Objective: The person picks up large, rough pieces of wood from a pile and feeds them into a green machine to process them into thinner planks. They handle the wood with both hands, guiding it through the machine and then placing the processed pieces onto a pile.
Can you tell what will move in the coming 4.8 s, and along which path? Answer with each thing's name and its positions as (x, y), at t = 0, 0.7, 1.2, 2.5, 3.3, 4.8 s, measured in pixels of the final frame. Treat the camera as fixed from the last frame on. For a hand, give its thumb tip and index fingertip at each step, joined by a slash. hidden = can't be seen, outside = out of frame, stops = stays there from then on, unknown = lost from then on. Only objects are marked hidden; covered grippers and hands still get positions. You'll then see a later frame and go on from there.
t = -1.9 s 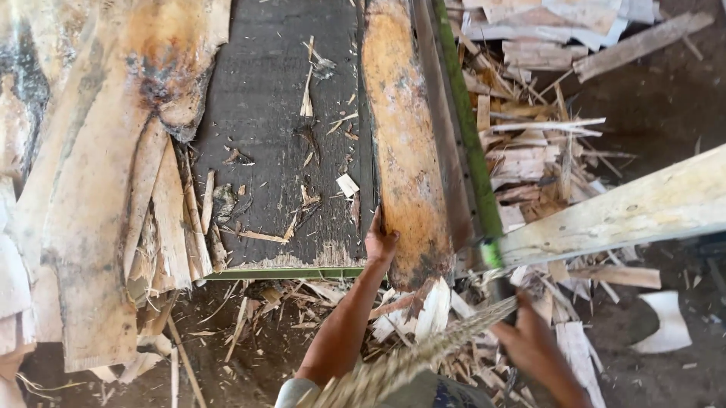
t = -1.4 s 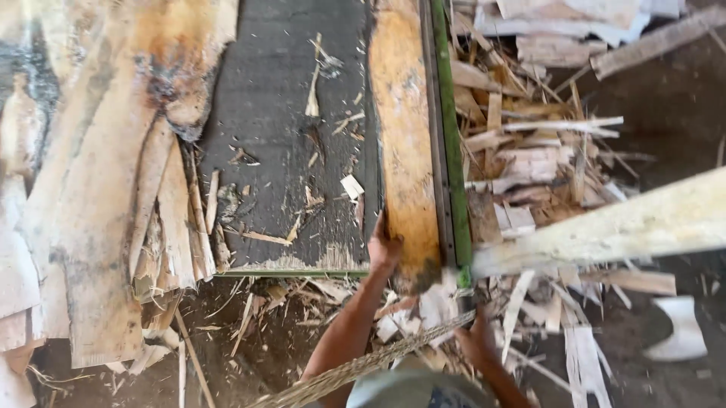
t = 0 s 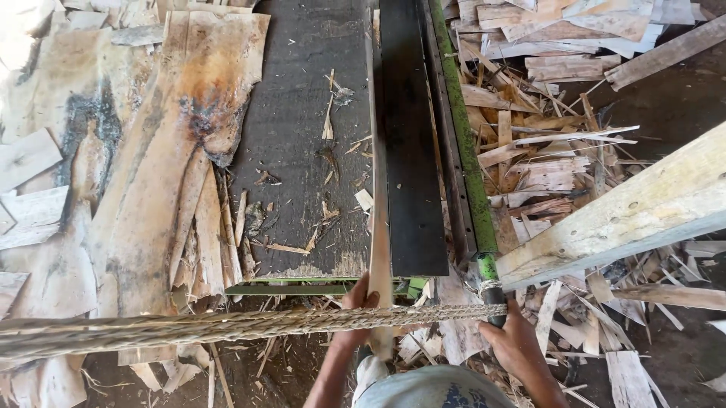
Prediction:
long orange-tan wood veneer plank: (380, 193) (396, 194) (403, 175) (406, 155) (402, 145) (391, 146)
left hand: (370, 300)/(361, 288) (394, 302)/(375, 269) (401, 274)/(386, 246) (407, 245)/(390, 221) (400, 244)/(388, 223) (388, 215)/(384, 212)
right hand: (482, 325)/(500, 306) (479, 324)/(497, 301) (481, 323)/(502, 292) (485, 323)/(501, 302) (487, 314)/(500, 292) (475, 307)/(492, 282)

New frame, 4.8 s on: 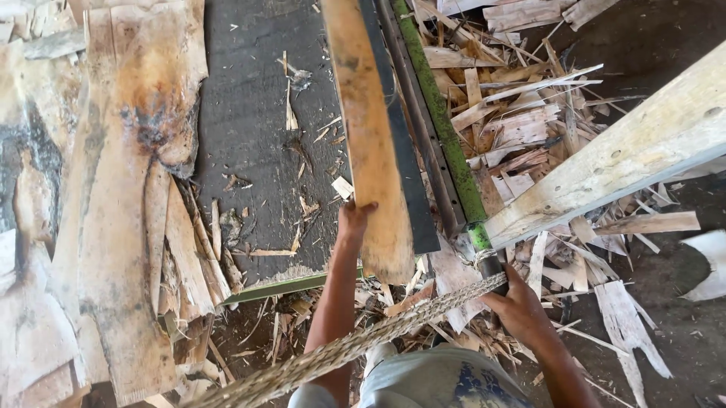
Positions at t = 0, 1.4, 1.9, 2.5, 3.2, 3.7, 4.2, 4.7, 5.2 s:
long orange-tan wood veneer plank: (368, 130) (253, 197) (235, 193) (206, 178) (239, 223) (237, 213) (238, 222) (242, 208) (334, 210)
green cutter blade lever with black handle: (438, 125) (456, 152) (456, 152) (456, 152) (444, 136) (448, 141) (427, 152) (444, 128) (436, 104)
thin wood offcut strip: hidden (372, 206) (406, 244) hidden hidden hidden hidden hidden hidden
left hand: (375, 205)/(369, 202) (263, 392)/(271, 385) (240, 381)/(250, 369) (319, 216)/(316, 217) (333, 208)/(333, 208) (336, 210)/(337, 210) (340, 210)/(336, 211) (336, 230)/(329, 224) (305, 259)/(303, 249)
right hand: (479, 294)/(492, 264) (352, 265)/(364, 230) (349, 286)/(354, 291) (487, 357)/(483, 348) (485, 298)/(494, 266) (488, 296)/(497, 279) (458, 295)/(475, 270) (489, 292)/(500, 266) (479, 281)/(489, 266)

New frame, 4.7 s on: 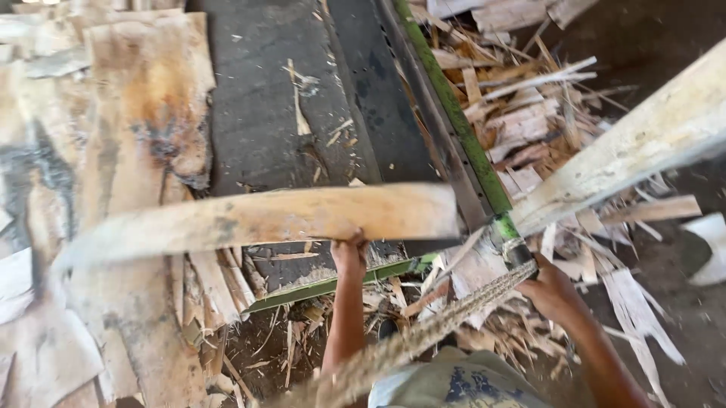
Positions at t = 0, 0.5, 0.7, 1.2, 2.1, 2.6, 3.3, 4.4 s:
long orange-tan wood veneer plank: (261, 218) (352, 214) (354, 210) (278, 200) (217, 267) (245, 225) (256, 217) (364, 195)
green cutter blade lever with black handle: (458, 125) (450, 102) (456, 103) (456, 112) (449, 118) (450, 132) (438, 150) (468, 126)
left hand: (356, 233)/(348, 228) (328, 264)/(324, 255) (319, 267)/(315, 258) (252, 285)/(234, 281) (256, 255)/(259, 252) (266, 228)/(269, 226) (266, 222)/(268, 220) (379, 291)/(358, 285)
right hand: (517, 283)/(525, 257) (506, 274)/(513, 258) (506, 275)/(516, 258) (506, 276)/(517, 257) (511, 282)/(517, 261) (502, 280)/(514, 253) (487, 289)/(498, 269) (521, 286)/(519, 265)

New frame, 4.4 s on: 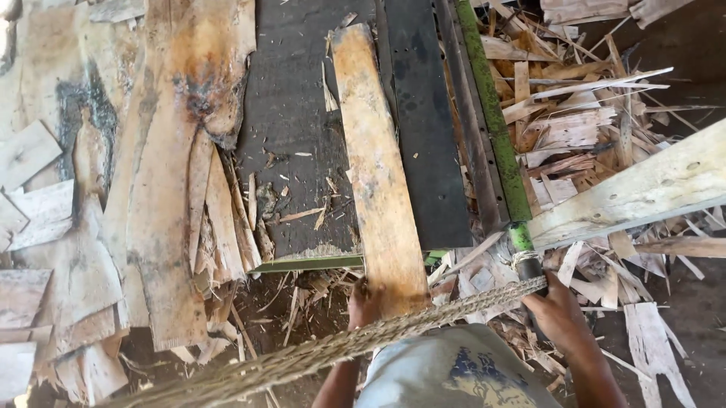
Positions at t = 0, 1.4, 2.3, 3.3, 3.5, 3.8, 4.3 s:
long orange-tan wood veneer plank: (379, 181) (426, 118) (419, 106) (373, 210) (256, 245) (80, 298) hidden
green cutter blade lever with black handle: (495, 125) (474, 113) (462, 108) (471, 141) stops
left hand: (378, 279)/(359, 269) (431, 212)/(406, 186) (424, 207)/(401, 183) (391, 342)/(389, 330) (334, 366)/(331, 353) outside/(159, 389) outside/(136, 396)
right hand: (523, 299)/(525, 277) (514, 297)/(531, 263) (497, 292)/(507, 273) (438, 362)/(428, 346) unknown

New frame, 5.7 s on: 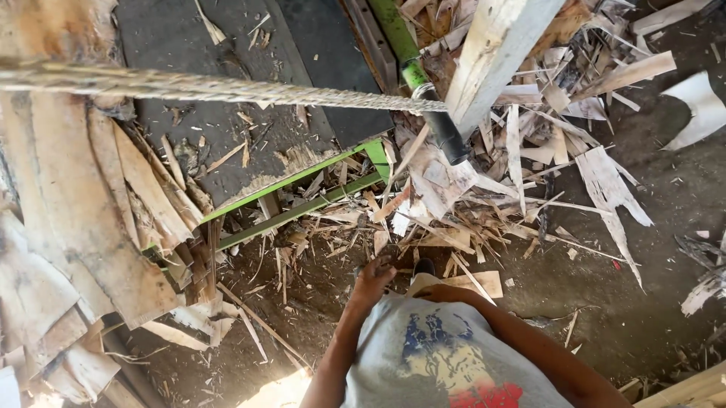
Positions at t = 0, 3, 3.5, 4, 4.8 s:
jagged tapered wood veneer sheet: hidden hidden (670, 176) (576, 204) (331, 166)
left hand: (393, 270)/(389, 261) (478, 213)/(483, 170) (538, 227)/(516, 179) (439, 244)/(435, 246) (271, 172)/(270, 175)

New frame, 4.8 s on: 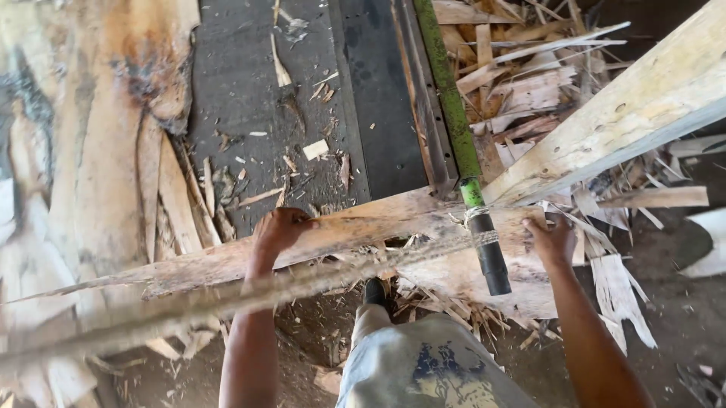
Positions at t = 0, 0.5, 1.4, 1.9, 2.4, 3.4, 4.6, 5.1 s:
green cutter blade lever with black handle: (447, 96) (447, 96) (447, 96) (442, 90) (450, 100) (468, 130) (446, 125) (465, 101)
jagged tapered wood veneer sheet: (369, 227) (345, 202) (340, 224) (316, 161) (316, 163) (353, 247) (380, 225) (371, 210)
left hand: (313, 223)/(311, 222) (327, 190)/(323, 189) (285, 223)/(284, 222) (307, 151)/(302, 150) (310, 154)/(306, 151) (307, 246)/(308, 247) (362, 230)/(357, 228) (360, 201)/(358, 206)
right hand: (520, 219)/(556, 214) (503, 232)/(534, 212) (491, 252)/(493, 245) (474, 238)/(477, 201) (459, 249)/(492, 218) (492, 278)/(511, 252) (464, 269)/(488, 232) (486, 257)/(492, 225)

